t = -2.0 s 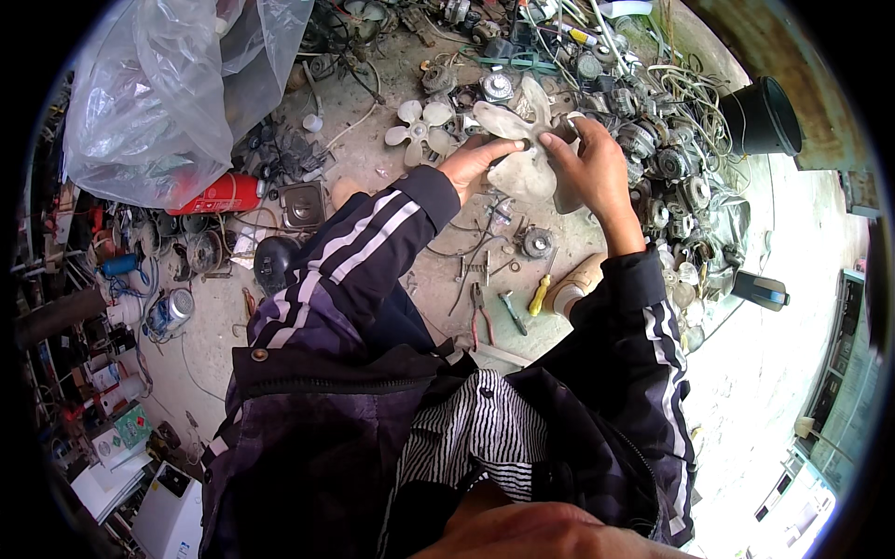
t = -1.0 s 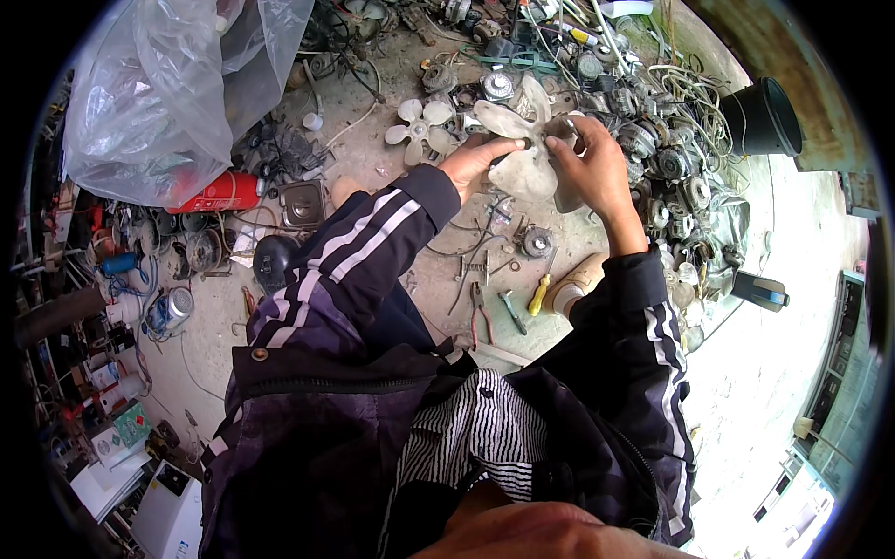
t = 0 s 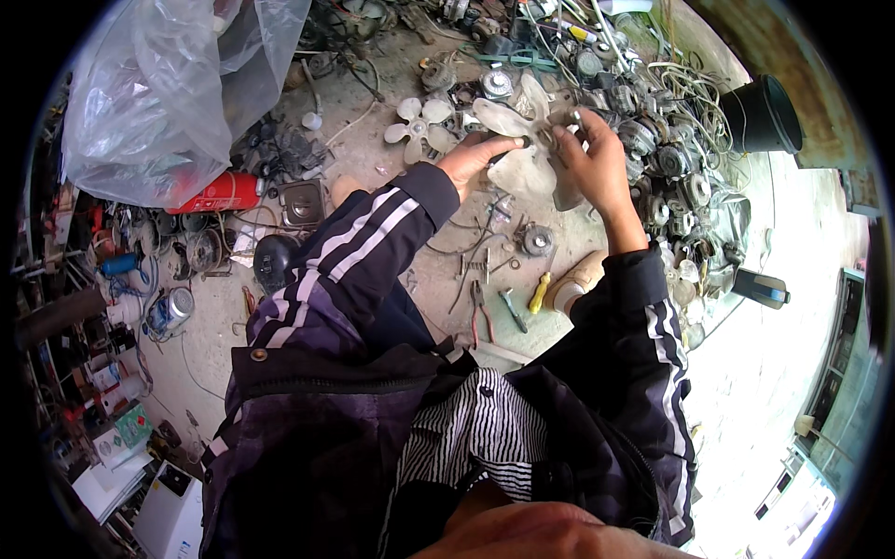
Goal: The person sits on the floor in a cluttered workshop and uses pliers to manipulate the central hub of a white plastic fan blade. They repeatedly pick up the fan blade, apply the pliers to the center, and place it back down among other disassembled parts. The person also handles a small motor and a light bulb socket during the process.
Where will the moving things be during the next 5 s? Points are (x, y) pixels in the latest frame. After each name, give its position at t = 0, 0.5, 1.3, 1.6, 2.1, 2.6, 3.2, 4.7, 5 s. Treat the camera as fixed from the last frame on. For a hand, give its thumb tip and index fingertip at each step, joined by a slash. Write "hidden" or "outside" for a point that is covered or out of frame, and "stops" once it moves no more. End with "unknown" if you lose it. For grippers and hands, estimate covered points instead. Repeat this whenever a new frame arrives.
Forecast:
dusty translucent white fan blade: (536, 131) (531, 133) (524, 117) (512, 109) (644, 80) (785, 237) (727, 333) hidden hidden
small round metal motor: hidden hidden hidden hidden (494, 127) (502, 172) (624, 132) hidden hidden
silver open-end wrench: (573, 126) (579, 132) (637, 130) (599, 142) (692, 212) (756, 282) (718, 375) hidden hidden
left hand: (519, 142)/(518, 133) (515, 139)/(518, 131) (499, 119)/(509, 118) (488, 111)/(492, 109) (481, 116)/(475, 118) (499, 160)/(487, 166) (609, 131)/(581, 135) (417, 62)/(427, 63) (369, 60)/(382, 59)
right hand: (559, 130)/(558, 118) (550, 136)/(558, 137) (600, 122)/(599, 133) (569, 139)/(571, 147) (676, 114)/(679, 134) (797, 260)/(792, 268) (719, 351)/(714, 351) unknown

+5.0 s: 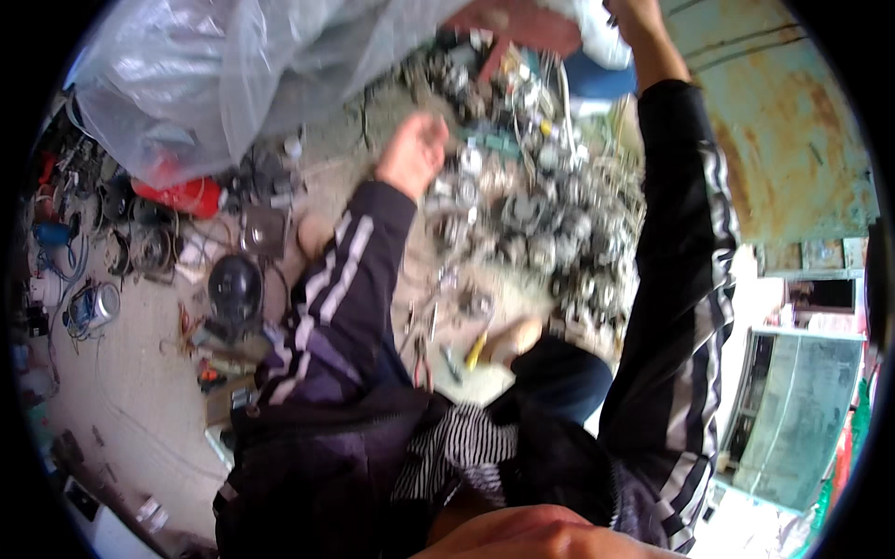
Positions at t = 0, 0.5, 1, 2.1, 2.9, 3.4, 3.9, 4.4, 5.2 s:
white five-blade fan with motor: (399, 178) (399, 178) (399, 178) (399, 178) (408, 176) (450, 146) (539, 137) (538, 148) (514, 161)
silver open-end wrench: (603, 10) (654, 322) (623, 487) (456, 223) (491, 164) (512, 129) (638, 139) (645, 166) (590, 226)
left hand: (420, 115)/(430, 118) (332, 101)/(329, 111) (348, 101)/(346, 110) (417, 118)/(394, 87) (377, 102)/(372, 93) (382, 103)/(383, 97) (501, 140)/(525, 167) (515, 156)/(526, 169) (483, 177)/(487, 165)
right hand: outside (642, 284)/(613, 258) (679, 523)/(678, 505) (462, 202)/(451, 218) (408, 194)/(416, 199) (491, 139)/(498, 149) (614, 131)/(612, 140) (618, 159)/(615, 164) (594, 225)/(590, 215)

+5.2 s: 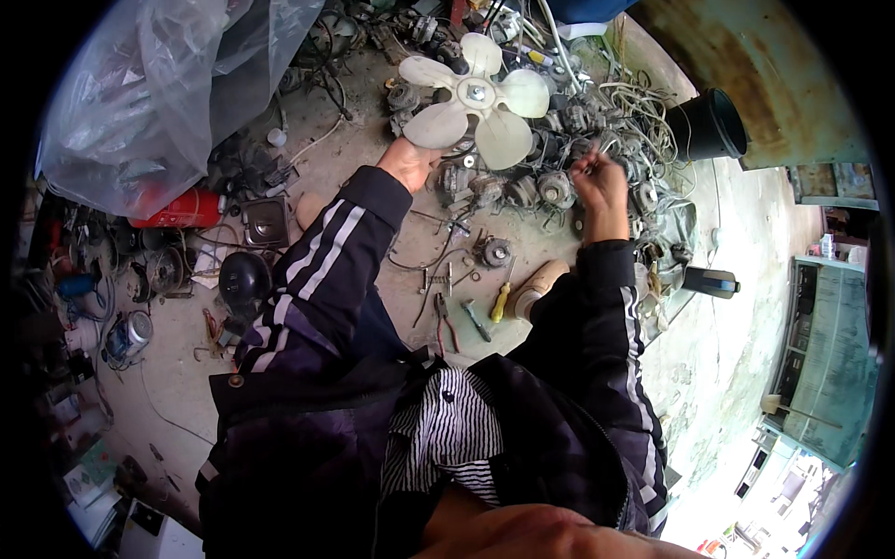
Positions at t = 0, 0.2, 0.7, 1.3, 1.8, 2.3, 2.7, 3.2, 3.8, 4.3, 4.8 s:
white five-blade fan with motor: (475, 95) (482, 105) (502, 108) (520, 115) (493, 124) (492, 125) (487, 123) (495, 128) (493, 131) (492, 131) (491, 142)
silver open-end wrench: (593, 154) (588, 110) (565, 138) (585, 143) (600, 143) (580, 139) (516, 149) (510, 151) (508, 153) stops
left hand: (447, 120)/(455, 108) (455, 122)/(464, 114) (469, 122)/(489, 118) (468, 132)/(494, 119) (487, 136)/(488, 128) (487, 136)/(487, 128) (485, 134)/(486, 130) (495, 143)/(493, 133) (493, 148)/(489, 137) (497, 148)/(488, 136) (493, 160)/(485, 142)
right hand: (598, 153)/(591, 142) (594, 127)/(573, 119) (547, 151)/(541, 158) (568, 154)/(559, 160) (602, 149)/(577, 139) (585, 151)/(571, 145) (531, 165)/(517, 172) (520, 167)/(506, 180) (520, 167)/(507, 183) (510, 170)/(500, 190) (518, 173)/(511, 187)

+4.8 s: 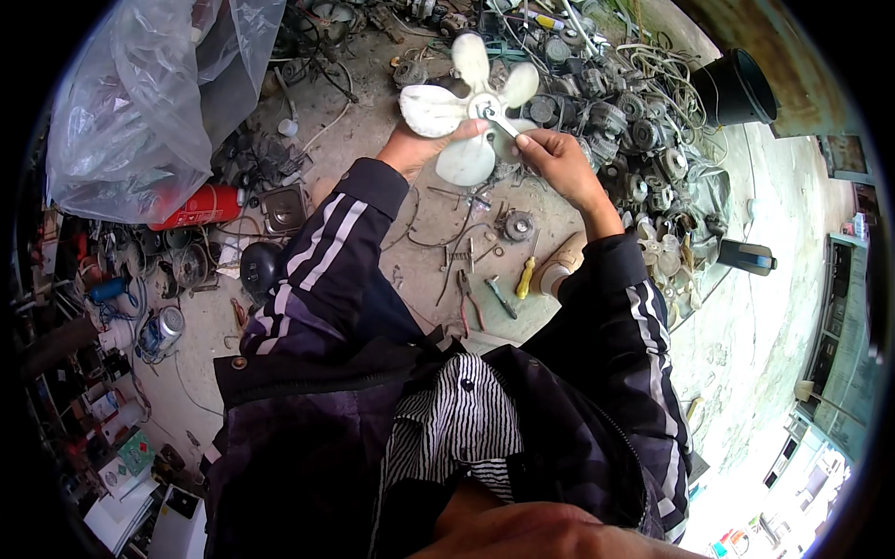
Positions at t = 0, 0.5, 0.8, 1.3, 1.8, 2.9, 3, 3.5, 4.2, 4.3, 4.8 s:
white five-blade fan with motor: (484, 109) (485, 118) (491, 148) (468, 99) (475, 100) (485, 120) (487, 135) (470, 99) (475, 102) (475, 103) (485, 116)
silver open-end wrench: (506, 126) (508, 132) (514, 150) (497, 118) (495, 124) (512, 132) (515, 139) (496, 120) (494, 126) (496, 126) (560, 75)
left hand: (486, 128)/(477, 110) (484, 136)/(472, 115) (489, 160)/(478, 132) (472, 110)/(473, 104) (476, 112)/(475, 105) (484, 142)/(474, 119) (482, 150)/(474, 122) (471, 111)/(470, 105) (477, 116)/(472, 105) (478, 119)/(472, 106) (484, 125)/(482, 111)
right hand: (518, 139)/(514, 155) (520, 142)/(523, 160) (536, 146)/(539, 151) (521, 134)/(507, 146) (509, 138)/(499, 156) (532, 140)/(536, 156) (540, 135)/(544, 147) (517, 135)/(506, 150) (505, 145)/(495, 159) (513, 143)/(503, 158) (585, 101)/(577, 114)

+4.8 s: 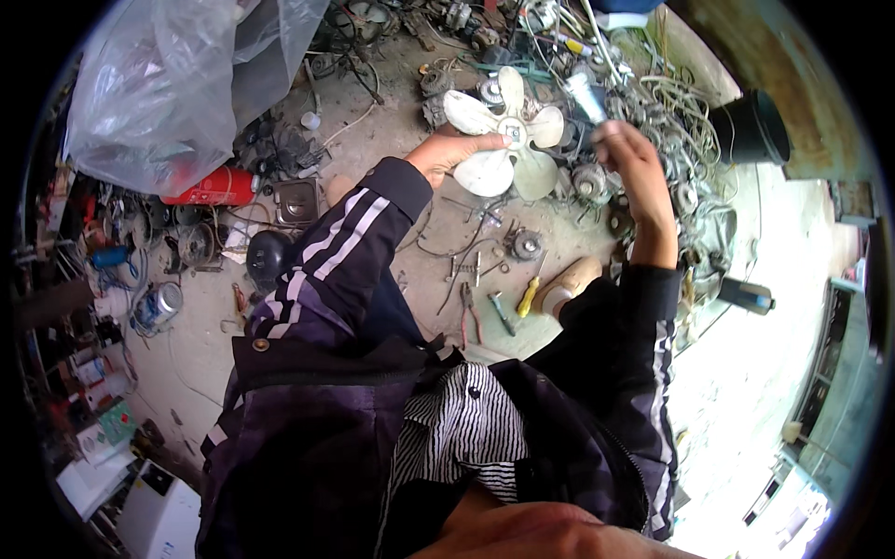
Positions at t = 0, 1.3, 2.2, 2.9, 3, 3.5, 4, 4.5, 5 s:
white five-blade fan with motor: (510, 134) (507, 130) (511, 130) (504, 111) (499, 109) (504, 107) (515, 121) (510, 117) (503, 109)
silver open-end wrench: (587, 102) hidden hidden (557, 115) (540, 132) (520, 131) (540, 138) (559, 122) (527, 132)
left hand: (509, 142)/(508, 129) (505, 136)/(508, 141) (512, 137)/(514, 143) (505, 118)/(508, 119) (500, 115)/(502, 115) (502, 115)/(506, 116) (515, 136)/(509, 117) (506, 125)/(507, 120) (499, 117)/(502, 114)
right hand: (609, 130)/(600, 142) (744, 488)/(724, 511) (748, 499)/(727, 506) (579, 141)/(560, 151) (557, 151)/(540, 161) (536, 153)/(521, 164) (560, 153)/(553, 169) (575, 143)/(560, 155) (546, 154)/(532, 167)

